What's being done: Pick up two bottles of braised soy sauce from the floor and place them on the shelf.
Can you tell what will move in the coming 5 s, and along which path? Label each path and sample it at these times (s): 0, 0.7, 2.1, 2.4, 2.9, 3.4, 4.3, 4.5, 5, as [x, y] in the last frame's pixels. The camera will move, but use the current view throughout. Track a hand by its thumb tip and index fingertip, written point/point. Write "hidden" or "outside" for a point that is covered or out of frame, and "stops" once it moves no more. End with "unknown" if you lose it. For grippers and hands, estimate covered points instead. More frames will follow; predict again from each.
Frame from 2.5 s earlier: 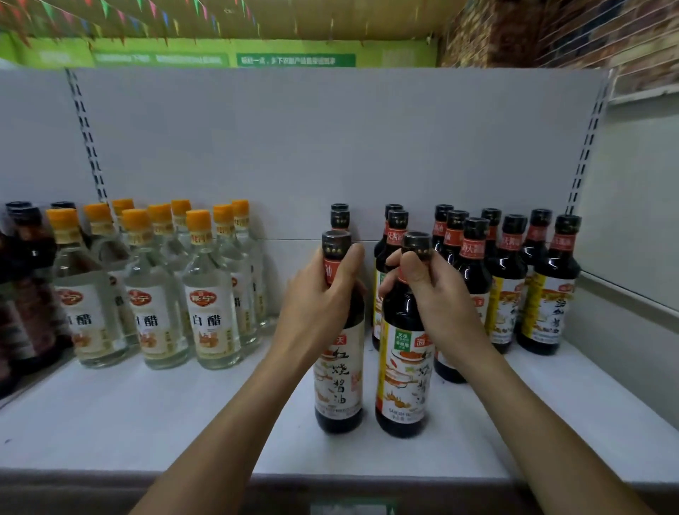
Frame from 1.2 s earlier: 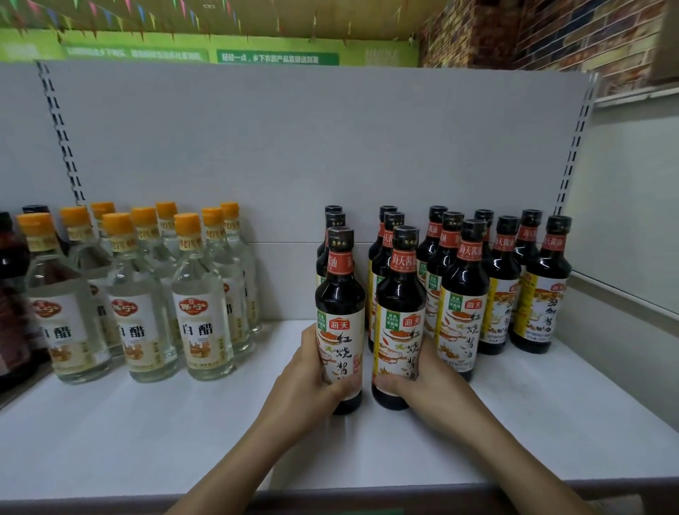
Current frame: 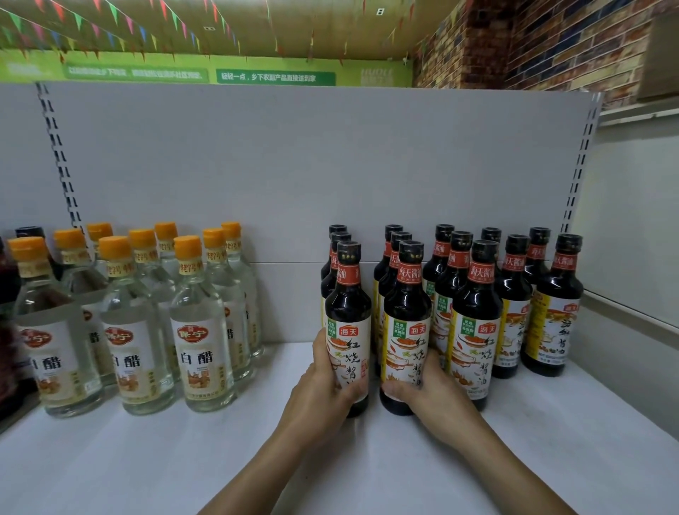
white-label soy sauce bottle: [348, 331] [343, 325] [399, 358] stops
white-label soy sauce bottle: [405, 331] [402, 328] [445, 350] stops
left hand: [367, 378]/[339, 324] [362, 382]/[325, 350] outside outside outside outside outside outside outside
right hand: [384, 380]/[409, 352] [388, 393]/[409, 356] outside outside outside outside outside outside outside

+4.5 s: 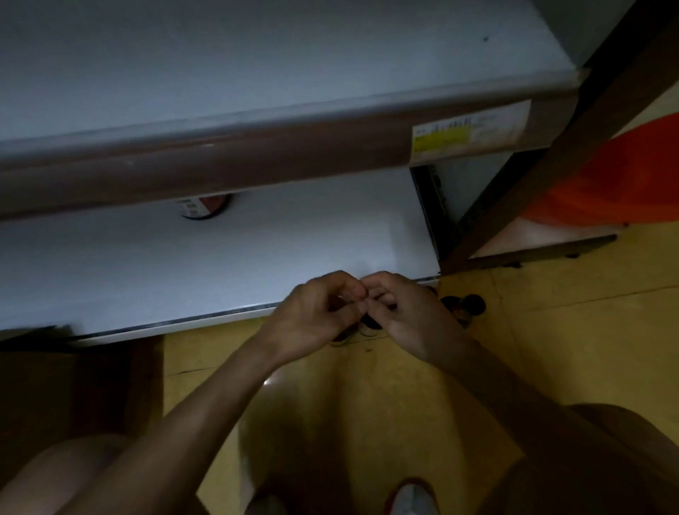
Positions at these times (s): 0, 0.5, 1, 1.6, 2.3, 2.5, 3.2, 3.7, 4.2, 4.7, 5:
yellow-label soy sauce bottle: [342, 329] [341, 315] [338, 322] [331, 334] [312, 352] [312, 352] outside hidden hidden hidden hidden
yellow-label soy sauce bottle: [370, 323] [372, 313] [372, 315] [367, 332] [364, 353] [365, 355] outside hidden hidden hidden hidden
left hand: [363, 303]/[366, 295] [358, 322]/[361, 302] [344, 330]/[351, 309] [344, 307]/[343, 301] [339, 263]/[344, 295] [337, 257]/[340, 291] [292, 441]/[302, 470] unknown
right hand: [363, 298]/[353, 288] [368, 308]/[364, 290] [374, 314]/[372, 289] [358, 305]/[362, 293] [356, 278]/[350, 301] [356, 274]/[351, 298] [335, 456]/[331, 486] unknown

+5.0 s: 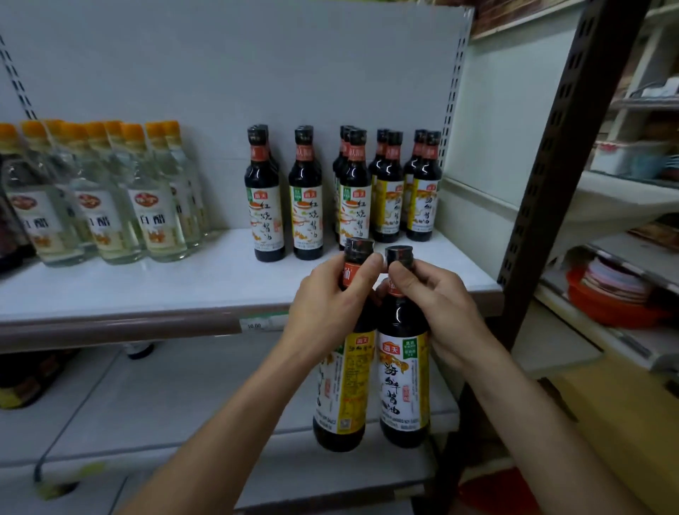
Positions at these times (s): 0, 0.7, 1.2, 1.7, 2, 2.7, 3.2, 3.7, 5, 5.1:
yellow-label soy sauce bottle: [347, 354] [381, 244] [407, 221] [402, 210] [401, 211] [401, 213] [399, 215] [400, 217] [398, 207] [397, 206]
yellow-label soy sauce bottle: [403, 351] [433, 241] [450, 217] [441, 205] [440, 207] [438, 212] [437, 217] [439, 216] [434, 205] [432, 204]
left hand: [379, 251]/[377, 276] [415, 137]/[413, 165] [433, 126]/[426, 154] [423, 137]/[421, 153] [418, 146]/[417, 162] [424, 220]/[394, 174] [404, 230]/[393, 202] [408, 243]/[395, 212] [411, 236]/[390, 210] [411, 233]/[388, 208]
right hand: [393, 262]/[376, 267] [430, 155]/[411, 165] [450, 137]/[430, 147] [443, 141]/[427, 146] [446, 148]/[430, 152] [426, 223]/[439, 185] [428, 248]/[445, 218] [432, 246]/[445, 219] [424, 235]/[436, 216] [423, 234]/[435, 215]

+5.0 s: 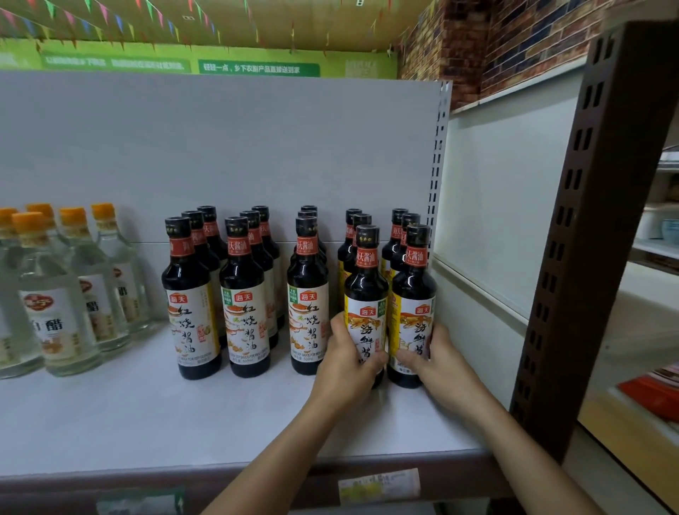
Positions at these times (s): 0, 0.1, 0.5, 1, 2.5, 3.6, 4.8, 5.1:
yellow-label soy sauce bottle: [360, 221] [360, 221] [360, 221] [360, 221] [360, 221] [360, 221] [344, 244] [346, 253]
left hand: [381, 352]/[354, 314] [382, 346]/[353, 310] [383, 337]/[350, 301] [383, 335]/[349, 297] [349, 191]/[353, 173] [349, 227]/[352, 206] [352, 221]/[347, 209] [358, 236]/[352, 238]
right hand: [399, 351]/[416, 324] [399, 347]/[416, 320] [402, 337]/[418, 317] [401, 335]/[416, 315] [373, 209]/[349, 206] [349, 219]/[345, 216] [351, 208]/[351, 209] [354, 228]/[351, 224]

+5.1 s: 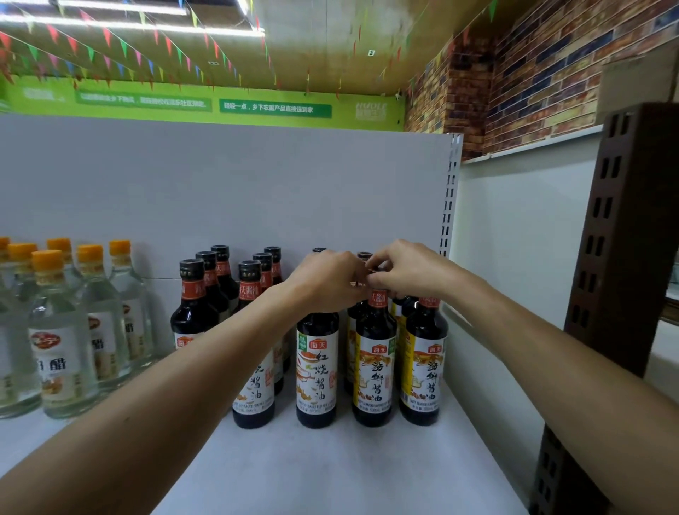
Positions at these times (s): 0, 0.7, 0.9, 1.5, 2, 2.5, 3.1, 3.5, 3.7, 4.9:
yellow-label soy sauce bottle: [360, 310] [356, 309] [357, 308] [355, 307] [354, 308] [354, 307] [360, 279] [364, 261] stops
left hand: [370, 285]/[363, 285] [373, 287]/[356, 282] [373, 286]/[358, 280] [372, 286]/[363, 278] [373, 285]/[363, 278] [374, 286]/[364, 275] [394, 291]/[391, 264] [427, 372]/[419, 349] [431, 394]/[411, 359] [431, 405]/[410, 364]
right hand: [366, 276]/[363, 271] [362, 275]/[356, 270] [362, 276]/[358, 270] [361, 277]/[358, 276] [361, 276]/[357, 272] [360, 275]/[361, 259] [392, 277]/[390, 258] [421, 351]/[415, 336] [429, 371]/[436, 361] [402, 382]/[411, 359]

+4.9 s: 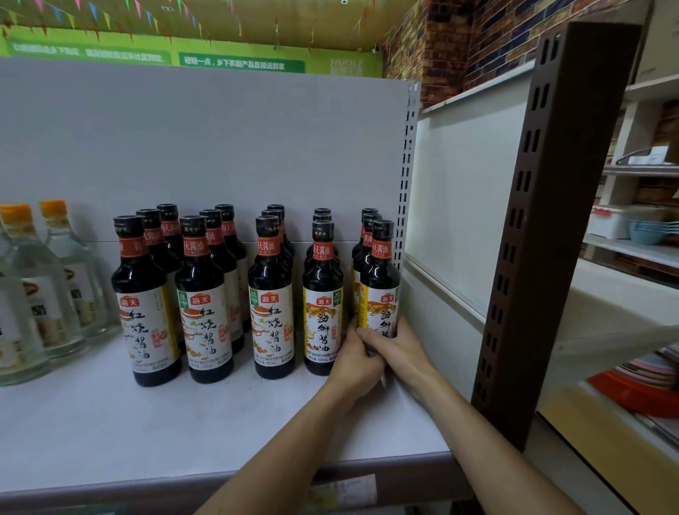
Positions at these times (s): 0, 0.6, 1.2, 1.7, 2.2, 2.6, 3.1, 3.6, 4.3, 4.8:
left hand: [385, 351]/[367, 315] [377, 352]/[369, 319] [378, 350]/[368, 316] [387, 350]/[369, 313] [383, 352]/[368, 312] [390, 366]/[370, 318] [358, 392]/[354, 355] outside outside outside
right hand: [358, 332]/[368, 311] [354, 330]/[370, 313] [354, 328]/[373, 315] [358, 333]/[374, 318] [360, 334]/[375, 322] [363, 345]/[379, 323] [364, 377]/[367, 355] outside outside outside

